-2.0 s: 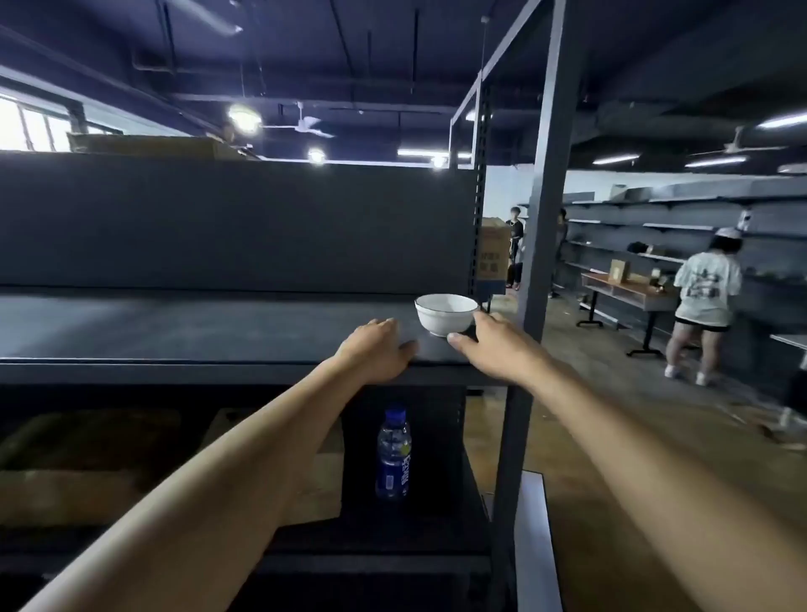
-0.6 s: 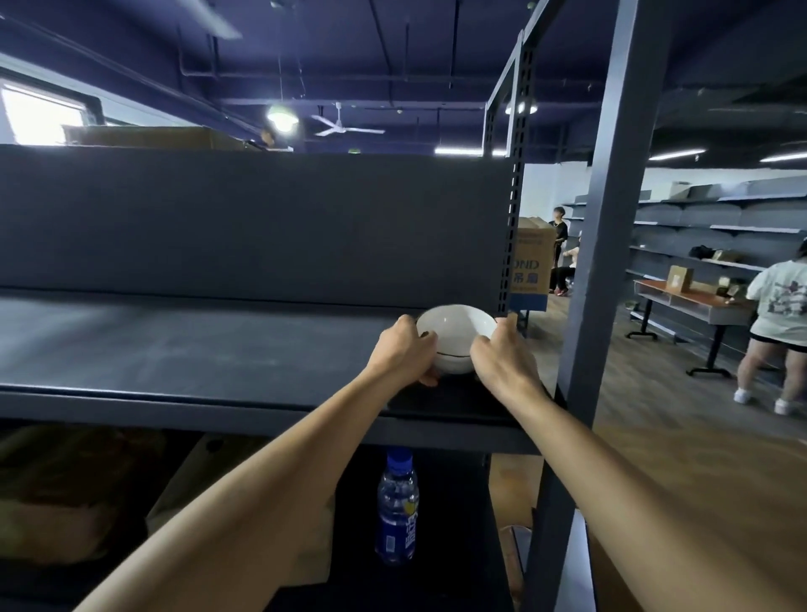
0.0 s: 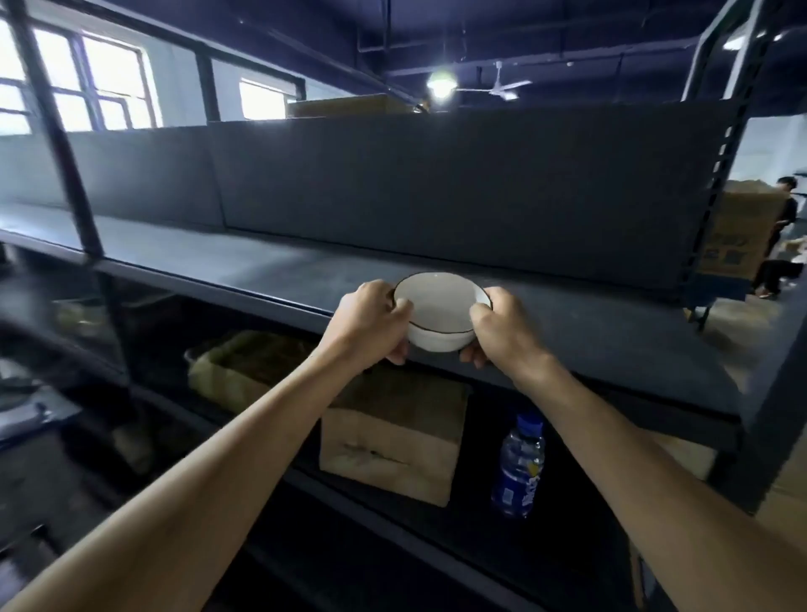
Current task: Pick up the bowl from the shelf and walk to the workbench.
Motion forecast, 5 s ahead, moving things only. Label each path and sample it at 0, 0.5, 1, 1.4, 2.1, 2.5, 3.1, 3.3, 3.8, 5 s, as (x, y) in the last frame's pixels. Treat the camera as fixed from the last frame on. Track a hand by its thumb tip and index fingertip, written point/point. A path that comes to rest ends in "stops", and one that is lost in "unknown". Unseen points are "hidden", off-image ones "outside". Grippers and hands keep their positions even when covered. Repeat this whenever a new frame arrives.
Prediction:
small white bowl with brown rim: (440, 310) (181, 454) outside outside outside outside outside outside outside outside
left hand: (398, 305)/(401, 319) (117, 472)/(142, 463) outside outside outside outside outside outside outside outside
right hand: (479, 311)/(464, 305) (242, 427)/(226, 429) outside outside outside outside outside outside outside outside

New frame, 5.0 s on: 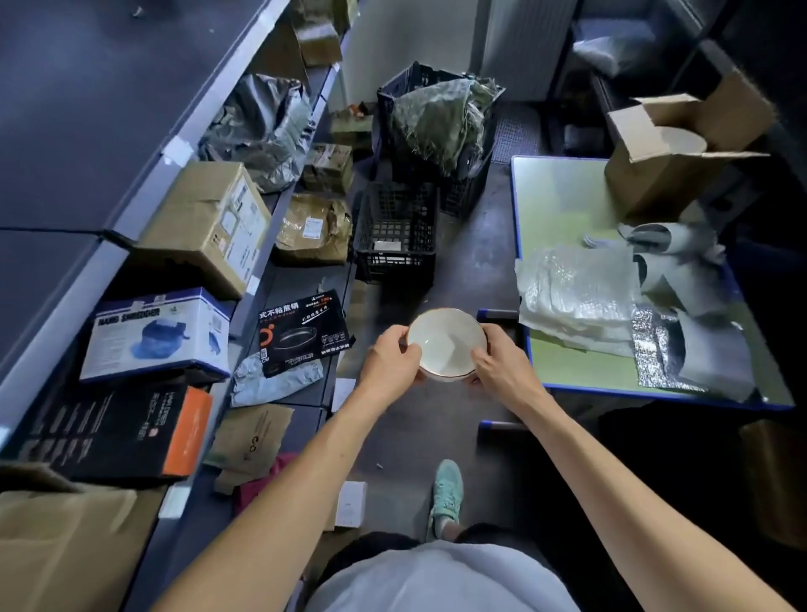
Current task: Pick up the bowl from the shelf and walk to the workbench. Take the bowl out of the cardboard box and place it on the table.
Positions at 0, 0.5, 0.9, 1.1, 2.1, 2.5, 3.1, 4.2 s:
small white bowl with brown rim: (446, 343) (467, 249) (461, 188) (461, 166) (541, 149) (566, 159) (565, 174) (566, 176)
left hand: (411, 345)/(418, 337) (436, 252)/(442, 248) (437, 191)/(445, 189) (438, 169)/(446, 173) (520, 146)/(528, 150) (553, 153)/(563, 157) (561, 163)/(570, 172) (622, 101)/(630, 109)
right hand: (477, 350)/(468, 334) (493, 256)/(484, 248) (483, 199)/(478, 194) (477, 180)/(476, 173) (553, 168)/(555, 163) (569, 178)/(578, 176) (561, 191)/(574, 199) (609, 147)/(622, 147)

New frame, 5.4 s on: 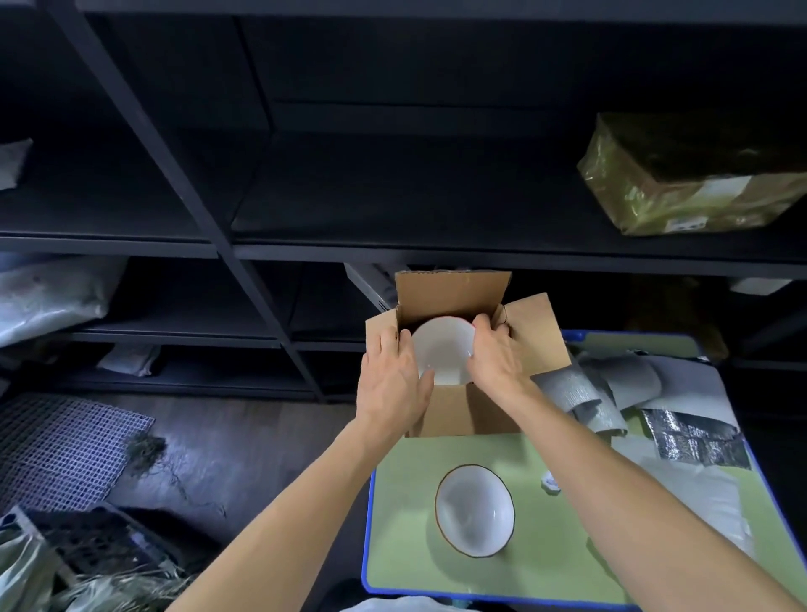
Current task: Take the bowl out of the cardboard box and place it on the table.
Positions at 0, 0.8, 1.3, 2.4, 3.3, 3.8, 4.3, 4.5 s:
white bowl with orange-red rim: (443, 348) (459, 335) (472, 376) (481, 509) (480, 519) stops
left hand: (429, 364)/(401, 332) (422, 317)/(419, 318) (426, 370)/(440, 361) (440, 500)/(445, 484) (440, 439)/(436, 450) (430, 373)/(399, 351) stops
right hand: (475, 355)/(480, 328) (501, 342)/(495, 318) (526, 364)/(506, 337) (527, 504)/(511, 469) (518, 456)/(498, 436) (487, 357)/(484, 344) (477, 358)/(479, 321) (478, 351)/(479, 321)

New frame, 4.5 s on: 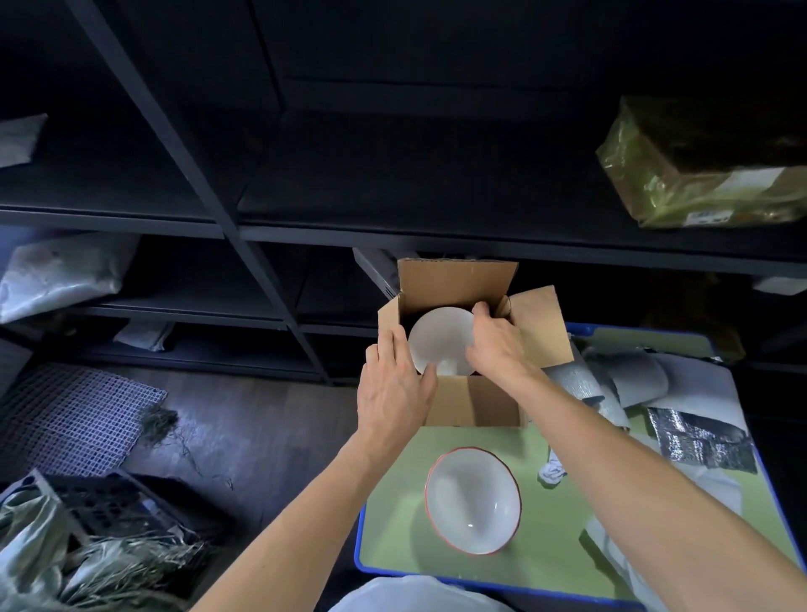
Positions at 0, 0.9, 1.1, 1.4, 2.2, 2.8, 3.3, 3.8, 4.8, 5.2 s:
white bowl with dark rim: (444, 341) (488, 443) (489, 479) (479, 497) (478, 513) stops
white bowl with dark rim: hidden (447, 349) (447, 349) (447, 349) (447, 349) (447, 349) (439, 348) (446, 343) (494, 457) (482, 494)
left hand: (429, 364)/(395, 335) (437, 437)/(454, 409) (442, 474)/(453, 454) (433, 487)/(436, 463) (438, 456)/(433, 440) (442, 362)/(406, 342) (443, 365)/(398, 325) (445, 365)/(401, 326) (449, 463)/(461, 433) (437, 497)/(438, 466)
right hand: (480, 342)/(483, 312) (546, 436)/(522, 399) (544, 474)/(524, 436) (532, 496)/(512, 458) (521, 467)/(506, 438) (484, 354)/(477, 340) (471, 354)/(479, 327) (477, 341)/(482, 304) (550, 451)/(536, 421) (535, 494)/(523, 465)

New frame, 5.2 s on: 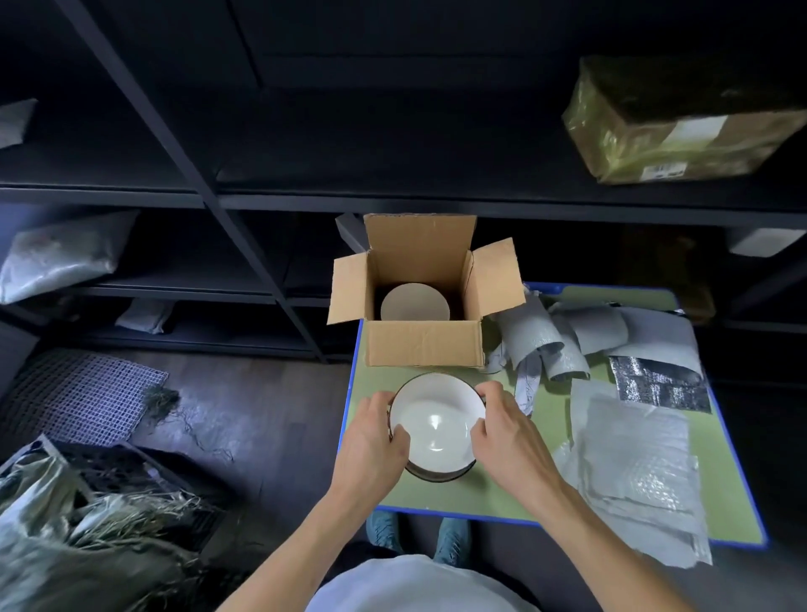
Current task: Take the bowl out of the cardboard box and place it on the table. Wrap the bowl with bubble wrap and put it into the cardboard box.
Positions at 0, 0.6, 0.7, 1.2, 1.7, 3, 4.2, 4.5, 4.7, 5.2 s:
white bowl with dark rim: (415, 304) (415, 304) (415, 304) (415, 304) (410, 307) (428, 280) (438, 425) (438, 426) (448, 425) (448, 425)
left hand: (397, 425)/(400, 400) (394, 387)/(392, 369) (393, 364)/(394, 351) (392, 307)/(367, 291) (392, 302)/(354, 263) (392, 286)/(396, 260) (399, 420)/(394, 393) (404, 415)/(394, 390) (402, 412)/(395, 385) (446, 395)/(450, 370)
right hand: (486, 419)/(476, 396) (472, 392)/(465, 371) (466, 372)/(455, 355) (433, 298)/(443, 294) (436, 311)/(448, 291) (484, 283)/(473, 263) (485, 424)/(479, 399) (482, 421)/(482, 399) (481, 416)/(485, 393) (507, 427)/(509, 405)

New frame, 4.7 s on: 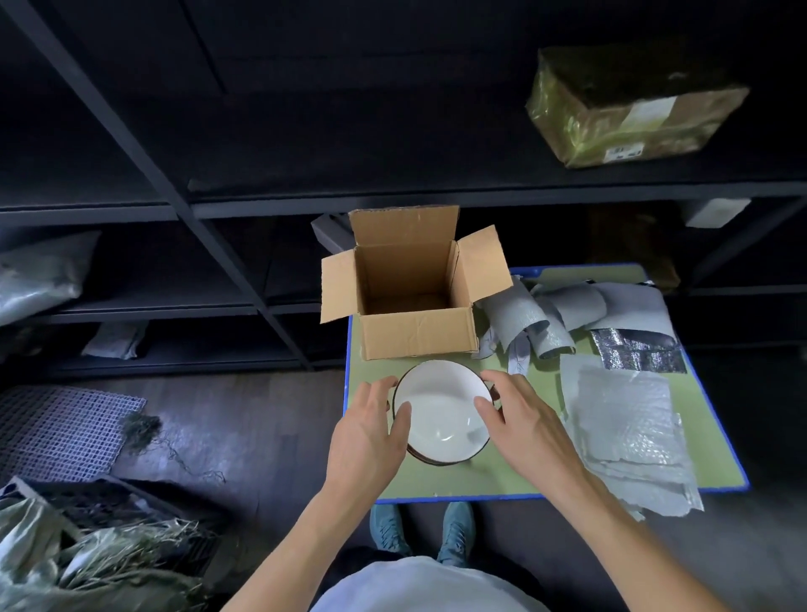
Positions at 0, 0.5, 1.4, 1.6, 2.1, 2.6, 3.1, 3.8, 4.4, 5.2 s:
white bowl with dark rim: (441, 411) (441, 411) (441, 411) (441, 411) (441, 411) (441, 411) (446, 410) (512, 329) (547, 342) (558, 344)
bubble wrap sheet: (625, 418) (625, 418) (625, 418) (640, 413) (627, 370) (561, 356) (523, 350) (542, 393) (592, 390) (592, 398)
left hand: (405, 401)/(395, 376) (448, 380)/(449, 355) (602, 380)/(585, 352) (581, 372)/(583, 375) (563, 333)/(571, 335) (472, 336)/(475, 327) (404, 371)/(405, 365) (446, 313)/(445, 311) (482, 336)/(488, 327) (516, 322)/(524, 333)
right hand: (482, 397)/(483, 375) (508, 404)/(507, 383) (671, 429)/(670, 406) (668, 417)/(665, 396) (650, 369)/(657, 359) (589, 343)/(591, 346) (554, 344)/(555, 323) (533, 372)/(518, 342) (581, 378)/(547, 347) (603, 347)/(568, 328)

